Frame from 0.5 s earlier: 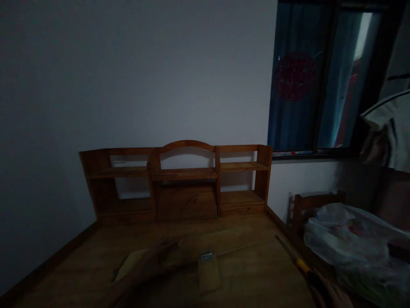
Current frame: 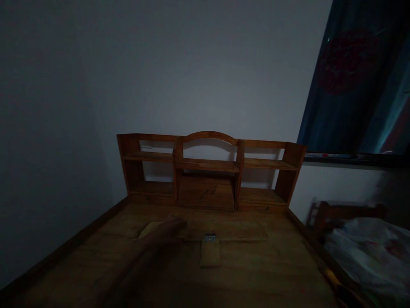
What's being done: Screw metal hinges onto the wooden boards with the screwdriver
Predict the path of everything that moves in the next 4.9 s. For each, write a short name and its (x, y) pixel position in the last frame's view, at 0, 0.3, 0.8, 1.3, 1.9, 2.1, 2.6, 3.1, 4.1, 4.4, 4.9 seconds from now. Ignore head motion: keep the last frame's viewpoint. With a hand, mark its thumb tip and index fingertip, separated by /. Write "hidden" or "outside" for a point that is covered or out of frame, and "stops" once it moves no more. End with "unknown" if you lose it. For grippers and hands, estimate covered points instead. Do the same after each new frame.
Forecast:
yellow and black screwdriver: (300, 267) (277, 257) (241, 240) (237, 244) (238, 243) (237, 242) (234, 242) (230, 236) (229, 230) (226, 220) (218, 213)
left hand: (183, 242)/(187, 223) (203, 265)/(203, 256) (207, 258)/(201, 247) (205, 258)/(201, 253) (205, 258)/(204, 241) stops

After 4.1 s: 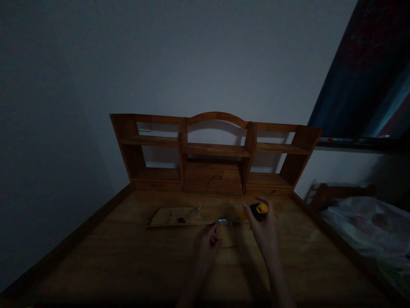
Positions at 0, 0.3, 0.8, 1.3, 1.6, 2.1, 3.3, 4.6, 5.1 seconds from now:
yellow and black screwdriver: (250, 215) (246, 205) (237, 199) (235, 199) stops
right hand: (247, 206)/(256, 199) (244, 201)/(250, 189) (236, 193)/(236, 185) (233, 196)/(230, 187) (233, 196)/(230, 189) (235, 197)/(230, 188) (232, 197)/(229, 187) (233, 197)/(229, 185) (231, 197)/(228, 182)

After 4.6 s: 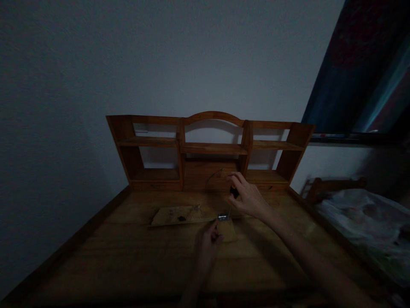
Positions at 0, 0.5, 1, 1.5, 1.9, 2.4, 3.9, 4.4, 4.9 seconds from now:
yellow and black screwdriver: (233, 197) (232, 196) (232, 195) (233, 195) (232, 195) (233, 195) (233, 195) (234, 193) (242, 198)
left hand: (221, 236)/(218, 219) (220, 236)/(218, 219) (221, 236)/(218, 219) (220, 236)/(218, 219) (220, 236)/(218, 219) (221, 237)/(218, 219) (221, 236)/(218, 219) (220, 221)/(222, 212) (228, 217)/(229, 219)
right hand: (232, 193)/(228, 182) (230, 193)/(226, 178) (231, 190)/(230, 181) (231, 190)/(228, 179) (230, 189)/(228, 178) (229, 189)/(228, 177) (230, 189)/(227, 178) (234, 192)/(231, 180) (239, 197)/(240, 180)

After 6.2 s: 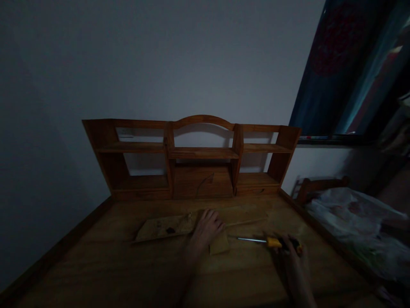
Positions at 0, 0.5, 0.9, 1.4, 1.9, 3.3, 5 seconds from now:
left hand: (223, 226)/(221, 227) (219, 227)/(224, 227) (221, 227)/(222, 227) (222, 226)/(220, 226) (210, 213)/(213, 213) (212, 230)/(216, 233) (215, 230)/(216, 227)

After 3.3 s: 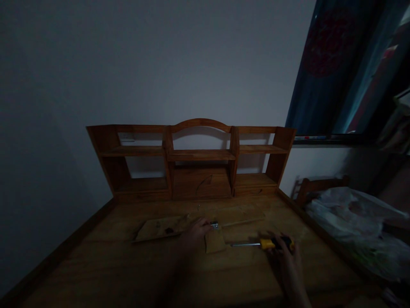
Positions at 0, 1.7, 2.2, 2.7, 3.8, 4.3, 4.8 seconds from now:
left hand: (209, 230)/(213, 233) (211, 229)/(213, 227) stops

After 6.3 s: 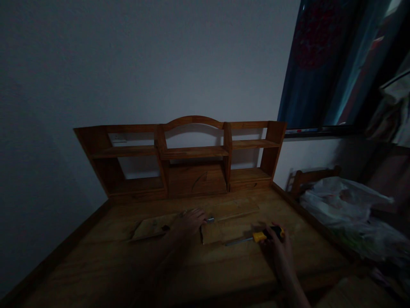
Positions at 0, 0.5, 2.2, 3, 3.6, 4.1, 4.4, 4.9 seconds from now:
hinged wooden boards: (199, 216) (199, 216) (200, 216) (199, 216) (200, 216) (199, 216) (199, 216) (197, 226)
left hand: (205, 221)/(206, 222) (207, 220)/(208, 220) (207, 222)/(211, 219) (208, 215)/(205, 221) (205, 221)/(208, 222) (194, 200)/(196, 200) (198, 213)/(195, 204) (194, 241)/(192, 212)

